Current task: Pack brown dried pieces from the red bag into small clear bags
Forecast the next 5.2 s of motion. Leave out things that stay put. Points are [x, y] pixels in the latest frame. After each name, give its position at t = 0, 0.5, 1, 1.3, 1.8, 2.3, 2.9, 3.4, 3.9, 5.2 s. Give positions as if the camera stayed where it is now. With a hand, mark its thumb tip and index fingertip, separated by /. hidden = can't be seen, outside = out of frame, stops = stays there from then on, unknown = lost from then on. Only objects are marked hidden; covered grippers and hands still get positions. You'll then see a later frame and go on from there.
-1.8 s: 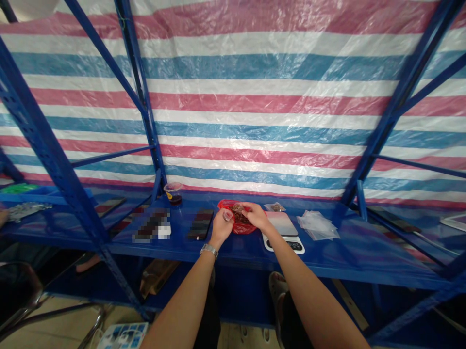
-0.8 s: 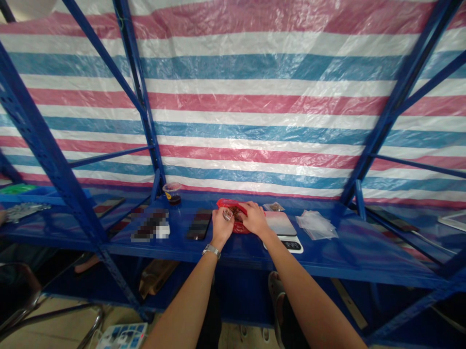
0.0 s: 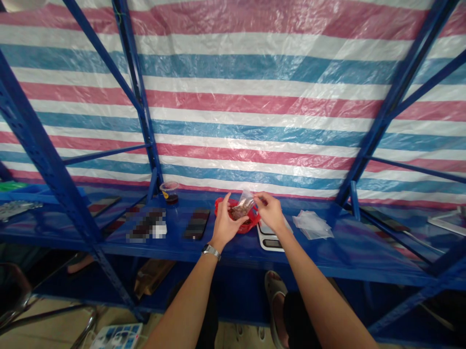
small clear zip bag of brown pieces: [242, 206] [274, 220] [274, 220] [274, 220] [274, 220] [274, 220] [274, 220] [275, 221] [265, 211] [234, 215]
left hand: [245, 217]/[230, 194] [230, 213]/[222, 196] [245, 228]/[250, 229] [240, 221]/[244, 219] [240, 217]/[243, 216] [246, 215]/[253, 216] [255, 219]/[262, 221] [260, 223]/[267, 224] [254, 214]/[257, 211] [234, 212]/[237, 209]
right hand: [256, 198]/[252, 199] [285, 210]/[281, 209] [292, 210]/[285, 209] [290, 210]/[284, 210] [287, 210]/[284, 215] [290, 212]/[288, 216] [288, 215]/[287, 222] [285, 212]/[284, 216] [272, 200]/[271, 202] [236, 203]/[234, 202]

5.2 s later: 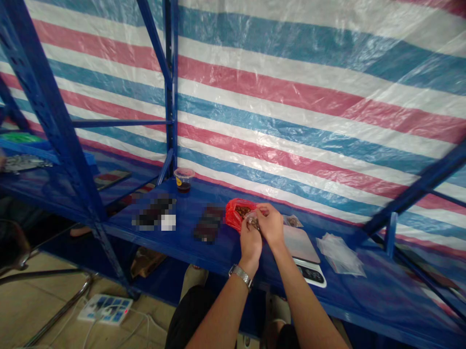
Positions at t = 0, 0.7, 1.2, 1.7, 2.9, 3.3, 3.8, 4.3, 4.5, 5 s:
small clear zip bag of brown pieces: [253, 222] [254, 219] [253, 218] [259, 220] [299, 240] stops
left hand: [255, 219]/[257, 215] [255, 220]/[257, 216] [257, 223]/[259, 218] [257, 219]/[257, 211] [274, 223]/[277, 227] [268, 220]/[270, 225] [266, 220]/[269, 224] [268, 222]/[270, 227] [277, 227]/[279, 232] [297, 237]/[301, 241]
right hand: [259, 210]/[256, 207] [260, 210]/[256, 207] [258, 208]/[255, 207] [265, 211]/[264, 207] [324, 236]/[321, 233] [330, 240]/[324, 235] [321, 238]/[315, 234] [322, 240]/[319, 237] [323, 240]/[319, 238] [316, 239]/[316, 235]

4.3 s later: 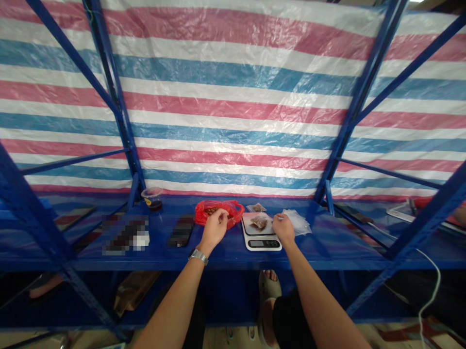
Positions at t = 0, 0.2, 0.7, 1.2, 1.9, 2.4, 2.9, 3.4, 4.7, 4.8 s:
small clear zip bag of brown pieces: [258, 222] [258, 222] [258, 222] [248, 217] [235, 227] [233, 226] [234, 227] [245, 218] [230, 214] [231, 214]
left hand: [227, 214]/[231, 217] [233, 216]/[236, 219] [249, 219]/[254, 221] [253, 218]/[246, 207] [236, 214]/[235, 217] [234, 216]/[235, 218] [233, 220]/[233, 222] [221, 244]/[228, 236] [223, 206]/[226, 207] [225, 206]/[228, 207]
right hand: [276, 217]/[276, 216] [276, 216]/[276, 216] [272, 217]/[273, 214] [253, 212]/[252, 203] [240, 217]/[241, 205] [236, 217]/[239, 205] [238, 220]/[238, 214] [250, 211]/[252, 208] [272, 251]/[279, 252] [271, 260]/[276, 263]

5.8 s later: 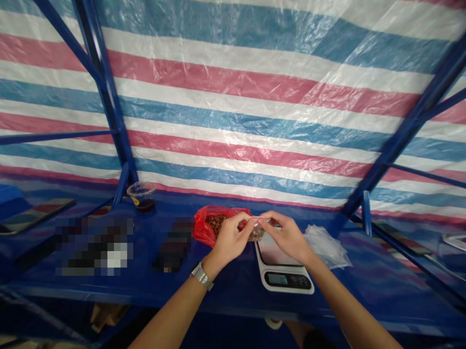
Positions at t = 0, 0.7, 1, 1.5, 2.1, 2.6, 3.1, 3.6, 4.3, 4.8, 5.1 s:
small clear zip bag of brown pieces: [256, 230] [260, 213] stops
small clear zip bag: hidden hidden hidden [309, 235] [237, 219] [236, 225] [236, 233] [211, 220] [215, 238] [207, 233] [209, 233]
left hand: [256, 219]/[259, 224] [257, 208]/[262, 209] [246, 206]/[250, 206] [251, 212]/[255, 216] [240, 231]/[237, 207] [237, 232]/[240, 216] [230, 237]/[236, 224] [215, 221]/[214, 214] [219, 242]/[217, 238] [218, 234]/[213, 226] [220, 230]/[215, 228]
right hand: [260, 219]/[257, 220] [283, 197]/[278, 205] [308, 205]/[305, 206] [309, 238]/[304, 230] [243, 224]/[240, 219] [243, 227]/[238, 223] [251, 230]/[243, 229] [248, 221]/[241, 220] [242, 240]/[228, 233] [236, 238]/[224, 228] [233, 236]/[222, 223]

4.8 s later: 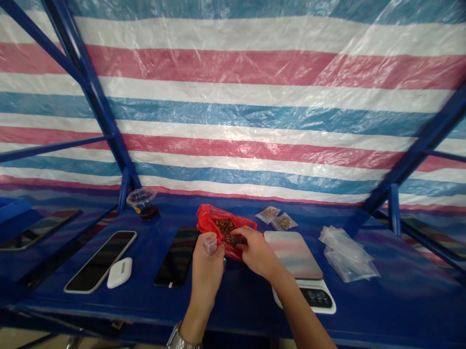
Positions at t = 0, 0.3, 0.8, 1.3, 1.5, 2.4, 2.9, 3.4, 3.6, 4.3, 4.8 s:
small clear zip bag: [210, 244] [213, 244] [218, 240] [226, 241] [229, 239] [223, 241] [205, 248] [209, 244] [210, 242] [228, 249] [231, 243]
small clear plastic scoop: [238, 239] [238, 237] [235, 227] [234, 236] [237, 236] [231, 245] [244, 238] [232, 237] [237, 237] [236, 243] [235, 241]
left hand: [223, 245]/[217, 236] [225, 240]/[220, 238] [214, 241]/[218, 229] [222, 246]/[226, 227] [228, 245]/[229, 226] [227, 245]/[226, 234] [213, 241]/[207, 241] unknown
right hand: [243, 248]/[229, 237] [240, 245]/[227, 230] [241, 235]/[229, 222] [237, 246]/[222, 232] [239, 246]/[229, 231] [235, 246]/[219, 238] [250, 243]/[239, 231] [236, 242]/[229, 232] [239, 241]/[233, 232] [243, 247]/[230, 240] [245, 245]/[226, 235]

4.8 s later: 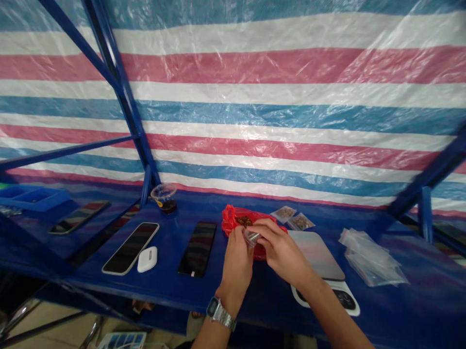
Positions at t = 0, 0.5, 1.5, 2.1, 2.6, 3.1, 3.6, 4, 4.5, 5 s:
small clear zip bag: [249, 238] [241, 238] [231, 231] [239, 238] [240, 237] [239, 240] [239, 244] [233, 252] [222, 266] [245, 250]
small clear plastic scoop: [255, 236] [259, 223] [253, 228] [249, 229] [248, 233] [253, 243] [250, 238] [256, 243] [264, 254] [265, 261]
left hand: [248, 242]/[252, 232] [248, 238]/[245, 237] [237, 239]/[237, 232] [243, 238]/[245, 237] [245, 238]/[245, 235] unknown
right hand: [264, 241]/[246, 230] [265, 230]/[254, 220] [255, 231]/[248, 225] [258, 233]/[250, 226] [254, 235]/[246, 231] [261, 247]/[250, 245] [258, 243]/[251, 235] [260, 246]/[255, 238] [270, 259]/[260, 248] [264, 257]/[259, 247]

